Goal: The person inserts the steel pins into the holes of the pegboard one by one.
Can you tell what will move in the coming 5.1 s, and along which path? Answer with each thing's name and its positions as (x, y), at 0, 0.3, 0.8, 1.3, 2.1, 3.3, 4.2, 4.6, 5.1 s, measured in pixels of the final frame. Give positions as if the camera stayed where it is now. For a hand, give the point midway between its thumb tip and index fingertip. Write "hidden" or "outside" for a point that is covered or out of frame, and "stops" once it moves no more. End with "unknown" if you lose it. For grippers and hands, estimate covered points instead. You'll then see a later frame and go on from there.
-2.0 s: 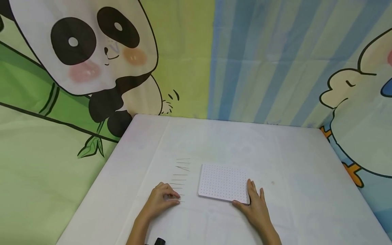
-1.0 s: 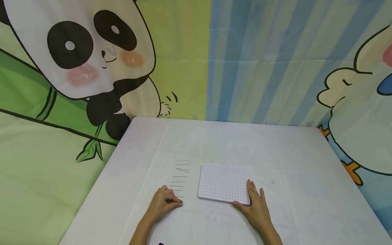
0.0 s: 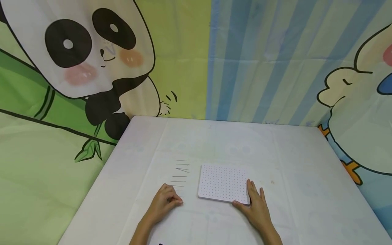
thin steel pin: (181, 203) (185, 197) (211, 188) (220, 192) stops
left hand: (180, 204) (184, 198) (209, 189) (218, 193) (222, 195) (204, 189) (180, 198) stops

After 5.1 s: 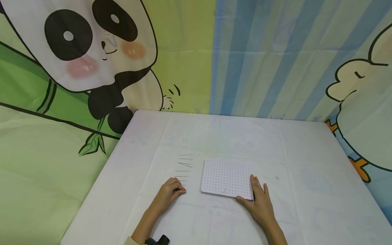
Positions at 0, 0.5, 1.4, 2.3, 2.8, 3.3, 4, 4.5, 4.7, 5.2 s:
thin steel pin: (183, 191) (186, 186) (226, 175) (227, 183) (227, 187) stops
left hand: (183, 193) (185, 187) (224, 177) (226, 183) (226, 187) (223, 183) (181, 185) stops

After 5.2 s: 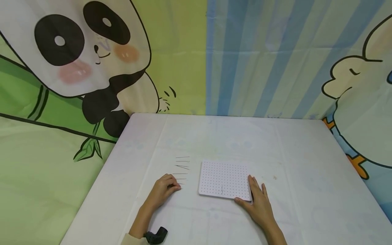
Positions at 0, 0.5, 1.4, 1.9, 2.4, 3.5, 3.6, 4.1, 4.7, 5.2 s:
thin steel pin: (178, 187) (179, 187) (192, 175) (216, 180) (223, 185) stops
left hand: (178, 190) (178, 189) (191, 177) (214, 177) (221, 184) (223, 187) (223, 187) (223, 187) (220, 185) (203, 179)

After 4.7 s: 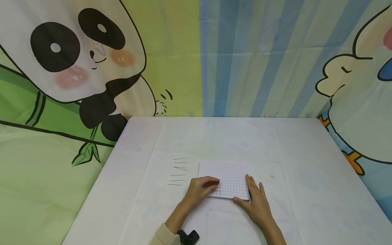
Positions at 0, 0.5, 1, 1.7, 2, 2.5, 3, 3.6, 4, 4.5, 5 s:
thin steel pin: (175, 184) (175, 184) (175, 184) (177, 185) (177, 186) (177, 186) (178, 186) (178, 184) (180, 179) (191, 173) (215, 180)
left hand: (217, 185) (200, 180) (179, 182) (179, 187) (179, 187) (179, 187) (179, 187) (178, 184) (179, 178) (190, 174) (213, 179)

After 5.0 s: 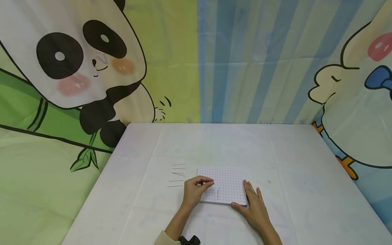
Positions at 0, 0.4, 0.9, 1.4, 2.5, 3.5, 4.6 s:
thin steel pin: (213, 183) (218, 185) stops
left hand: (211, 183) (216, 185) (218, 187) (218, 189) (214, 187) (178, 185) (178, 187)

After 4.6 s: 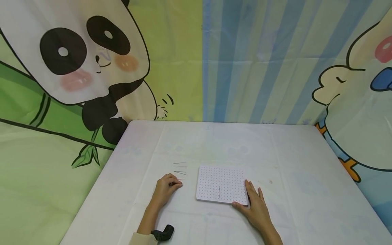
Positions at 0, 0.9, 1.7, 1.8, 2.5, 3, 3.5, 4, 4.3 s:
thin steel pin: (178, 184) (180, 179) (205, 179) (208, 180) (220, 182) stops
left hand: (179, 186) (181, 180) (205, 179) (207, 180) (217, 181) (219, 183) (220, 185) (213, 177) (192, 174)

